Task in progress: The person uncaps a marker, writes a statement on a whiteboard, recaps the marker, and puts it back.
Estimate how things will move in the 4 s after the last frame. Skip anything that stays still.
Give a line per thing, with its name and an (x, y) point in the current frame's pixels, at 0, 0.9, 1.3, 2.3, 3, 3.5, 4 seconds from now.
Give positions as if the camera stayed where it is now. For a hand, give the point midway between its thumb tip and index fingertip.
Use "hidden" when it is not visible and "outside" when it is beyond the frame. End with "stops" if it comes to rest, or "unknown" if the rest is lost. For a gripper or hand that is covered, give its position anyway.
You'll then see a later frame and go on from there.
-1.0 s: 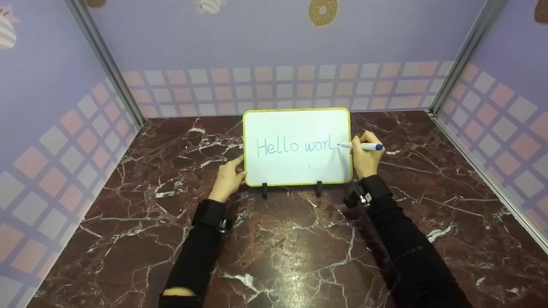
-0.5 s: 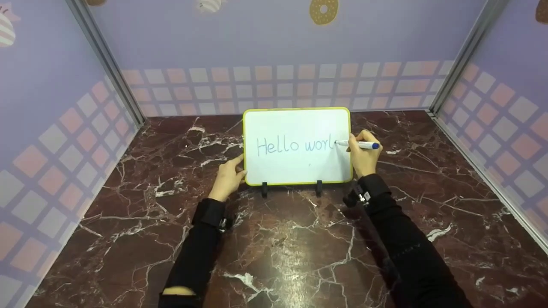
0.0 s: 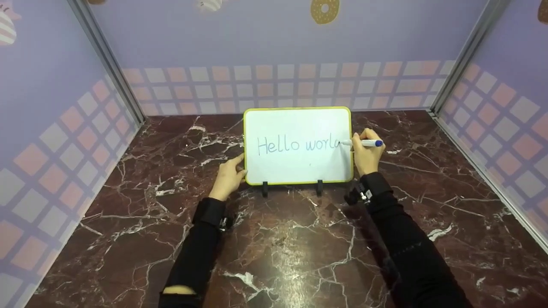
white marker with blue end: (361, 143) (363, 146) (368, 140) (370, 147) (381, 146) (389, 153) (385, 152)
left hand: (244, 158) (243, 158) (243, 158) (243, 158) (243, 158) (243, 160) (212, 173)
right hand: (355, 137) (359, 140) (362, 133) (364, 141) (375, 140) (383, 145) (379, 144)

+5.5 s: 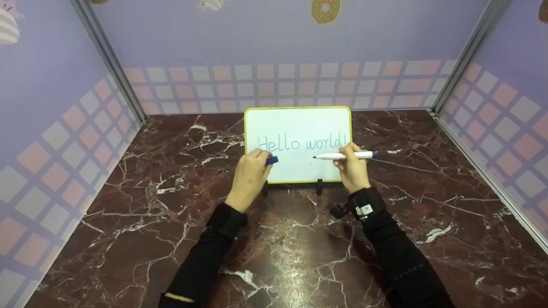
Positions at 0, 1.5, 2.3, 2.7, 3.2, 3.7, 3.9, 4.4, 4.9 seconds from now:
white marker with blue end: (345, 156) (325, 165) (323, 167) (321, 165) (314, 162) (314, 165) (315, 164) (349, 142) (376, 150)
blue marker cap: (271, 160) (296, 172) (294, 170) (292, 168) (285, 164) (286, 166) (287, 166) (332, 128) (367, 136)
left hand: (268, 158) (293, 169) (293, 167) (291, 164) (283, 161) (284, 163) (285, 163) (267, 147) (227, 137)
right hand: (340, 149) (315, 160) (312, 161) (310, 157) (306, 155) (298, 161) (298, 161) (342, 136) (372, 145)

